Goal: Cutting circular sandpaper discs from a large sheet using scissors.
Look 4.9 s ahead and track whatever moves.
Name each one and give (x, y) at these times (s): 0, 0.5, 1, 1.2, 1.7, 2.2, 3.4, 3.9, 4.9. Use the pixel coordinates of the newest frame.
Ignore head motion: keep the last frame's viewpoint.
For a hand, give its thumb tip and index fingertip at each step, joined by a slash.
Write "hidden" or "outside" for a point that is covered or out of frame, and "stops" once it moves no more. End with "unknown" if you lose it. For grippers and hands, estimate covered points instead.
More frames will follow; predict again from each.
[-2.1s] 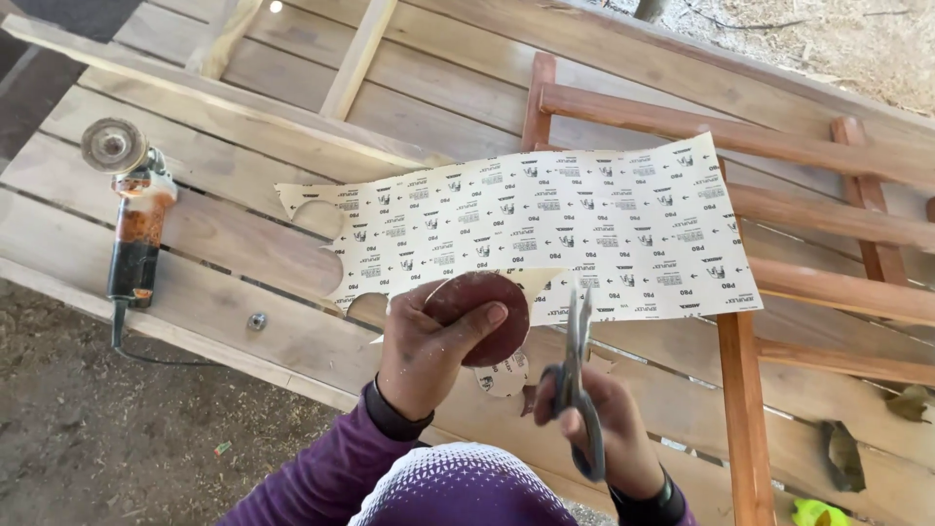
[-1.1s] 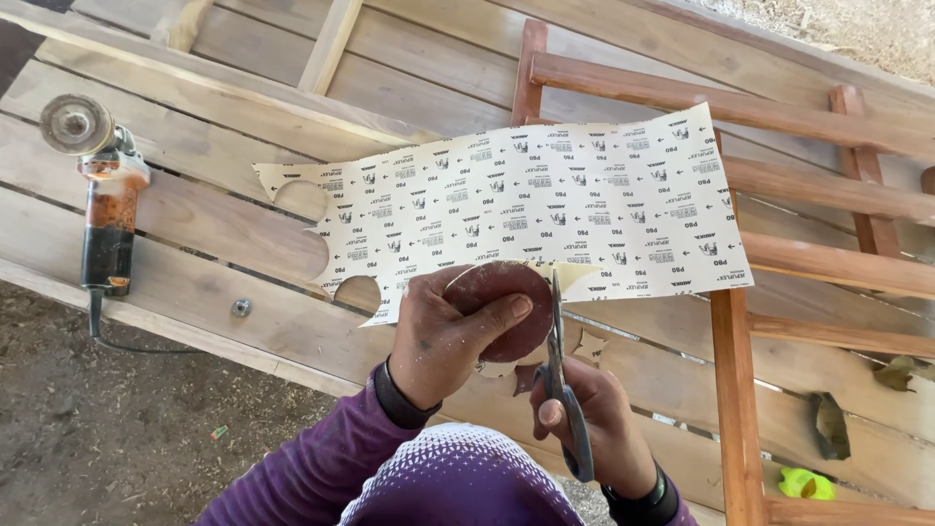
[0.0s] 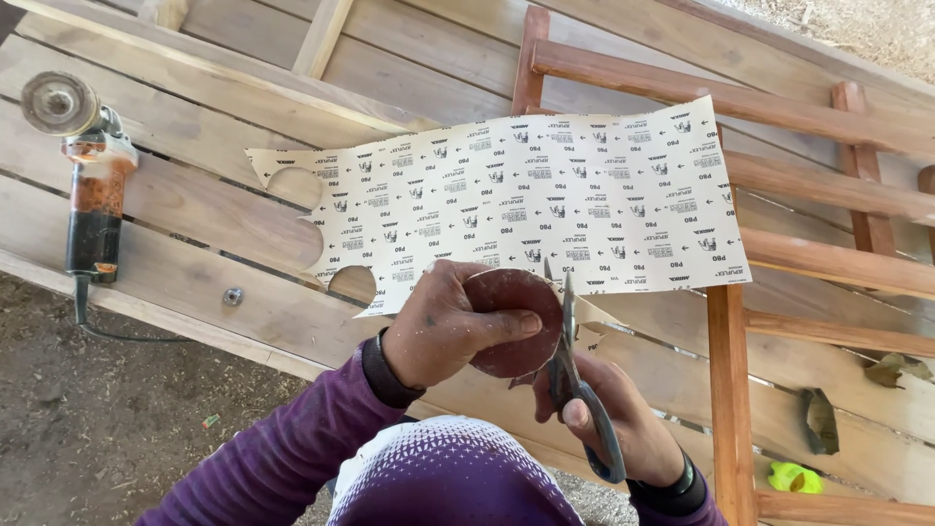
blue-handled scissors: (568, 368) (572, 374) (573, 378) (573, 381) (565, 357) (631, 389) (571, 272) (524, 248) (525, 253)
large printed sandpaper sheet: (523, 206) (523, 206) (523, 206) (523, 206) (523, 206) (523, 206) (684, 159) (670, 167) (665, 176)
dark red sanding disc template: (508, 321) (504, 324) (501, 331) (496, 332) (507, 369) (575, 389) (540, 285) (509, 286) (507, 288)
white-backed sandpaper disc: hidden hidden hidden hidden (512, 334) (494, 377) stops
triangular sandpaper scrap: (590, 313) (587, 332) (576, 343) (566, 350) (516, 284) (516, 284) (654, 247) (646, 254) (643, 256)
left hand: (530, 317)/(544, 297) (524, 329)/(539, 305) (522, 340)/(532, 317) (516, 343)/(527, 320) (526, 378)/(524, 358) (430, 314)/(420, 306) (488, 322)/(495, 312) (490, 294)/(491, 293) (498, 300)/(486, 308)
right hand: (563, 404)/(548, 393) (566, 413)/(558, 403) (561, 415)/(571, 414) (555, 415)/(574, 417) (530, 395)/(539, 376) (598, 408)/(605, 401) (557, 290)/(577, 295) (538, 269)/(552, 271) (538, 271)/(551, 272)

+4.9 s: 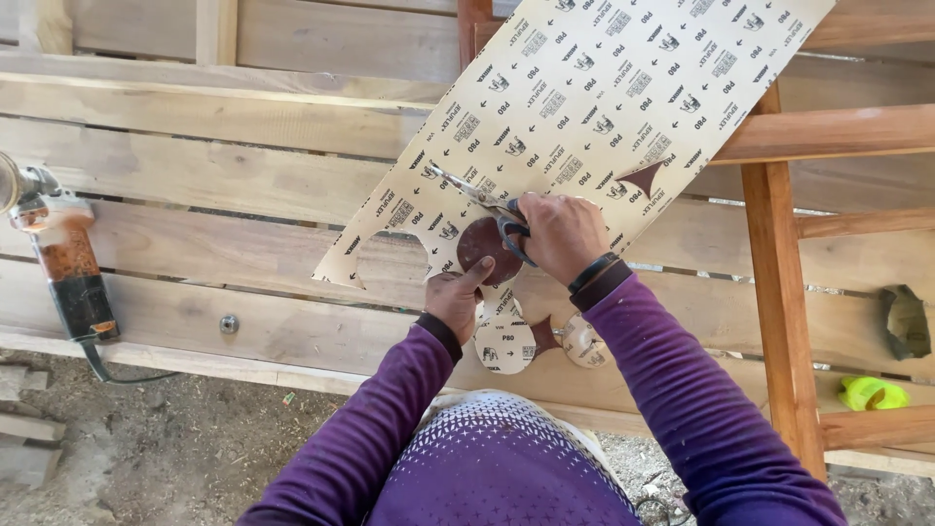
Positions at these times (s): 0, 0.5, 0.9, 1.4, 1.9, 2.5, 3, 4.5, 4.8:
blue-handled scissors: (494, 209) (556, 343) (551, 316) (554, 314) (562, 312) (556, 304) (550, 311) (536, 294) (537, 290)
large printed sandpaper sheet: (599, 96) (604, 97) (620, 104) (624, 103) (630, 108) (611, 112) (628, 117) (646, 125) (639, 124)
dark red sanding disc template: (489, 251) (500, 250) (516, 254) (523, 254) (519, 257) (503, 260) (489, 263) (476, 272) (472, 274)
triangular sandpaper scrap: (641, 178) (656, 170) (672, 165) (678, 161) (677, 172) (659, 181) (654, 201) (626, 244) (623, 242)
left hand: (488, 263)/(479, 273) (498, 264)/(499, 271) (514, 267)/(515, 272) (522, 264)/(523, 276) (515, 266)/(519, 269) (501, 269)/(506, 272) (484, 274)/(486, 272) (471, 280)/(474, 269) (465, 283)/(469, 271)
right hand: (516, 227)/(532, 224) (547, 361)/(540, 370) (544, 325)/(522, 347) (544, 320)/(531, 341) (555, 318)/(544, 342) (555, 313)/(542, 331) (545, 322)/(548, 343) (532, 307)/(539, 326) (537, 305)/(544, 322)

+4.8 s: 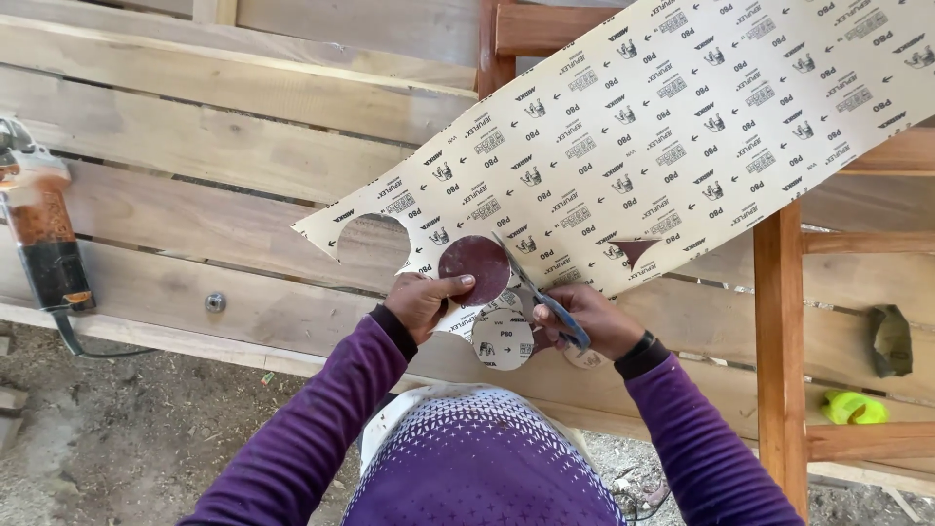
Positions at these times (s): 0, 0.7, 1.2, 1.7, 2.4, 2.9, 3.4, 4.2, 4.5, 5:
blue-handled scissors: (536, 292) (541, 283) (546, 278) (549, 272) (503, 213) (537, 170) (519, 197) (466, 380) (431, 376) (462, 341)
large printed sandpaper sheet: (669, 131) (664, 138) (660, 137) (658, 138) (634, 173) (678, 176) (692, 168) (624, 276) (598, 372) (551, 410)
dark red sanding disc template: (473, 270) (465, 276) (467, 279) (467, 277) (440, 265) (413, 217) (335, 227) (212, 296) (177, 339) (161, 340)
left hand: (466, 278)/(469, 267) (459, 286)/(465, 269) (458, 289)/(461, 283) (458, 287)/(459, 287) (424, 278)/(423, 269) (353, 220)/(357, 252) (362, 353)/(381, 302) (224, 294)/(240, 235) (199, 350)/(216, 277) (187, 356)/(185, 270)
right hand: (536, 307)/(540, 325) (537, 297)/(554, 312) (543, 297)/(569, 306) (549, 295)/(575, 298) (480, 288)/(478, 261) (452, 246)/(478, 230) (404, 269)/(438, 247) (464, 481)/(457, 380) outside/(416, 372) (426, 451)/(478, 363)

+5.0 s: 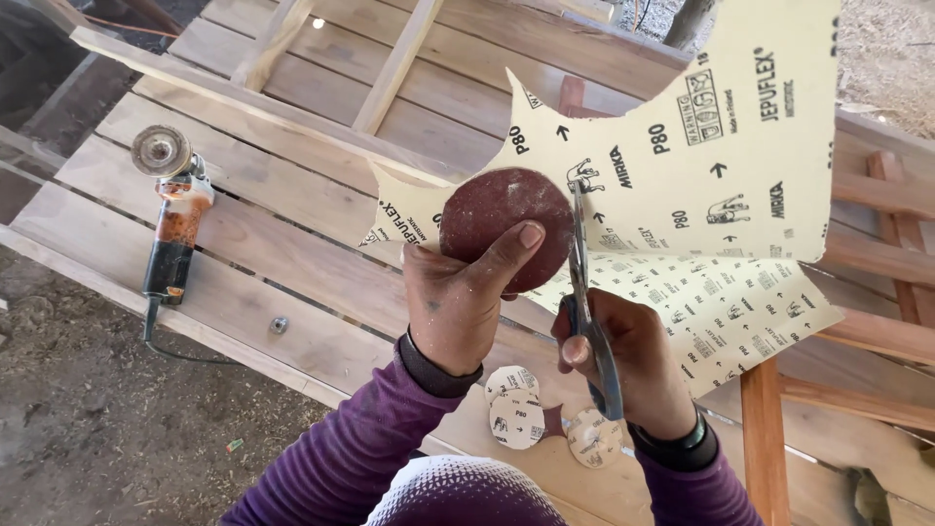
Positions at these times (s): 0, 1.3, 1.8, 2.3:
blue-handled scissors: (583, 304) (630, 292) (649, 294) (667, 300)
large printed sandpaper sheet: (687, 256) (656, 269) (649, 287) (639, 286)
dark red sanding disc template: (505, 229) (515, 236) (521, 247) (525, 260)
left hand: (526, 233)/(529, 204) (536, 248)/(540, 211) (544, 267)/(548, 230) (544, 285)/(551, 221)
right hand: (573, 341)/(569, 341) (610, 332)/(616, 332) (632, 345)/(644, 335) (653, 356)/(670, 338)

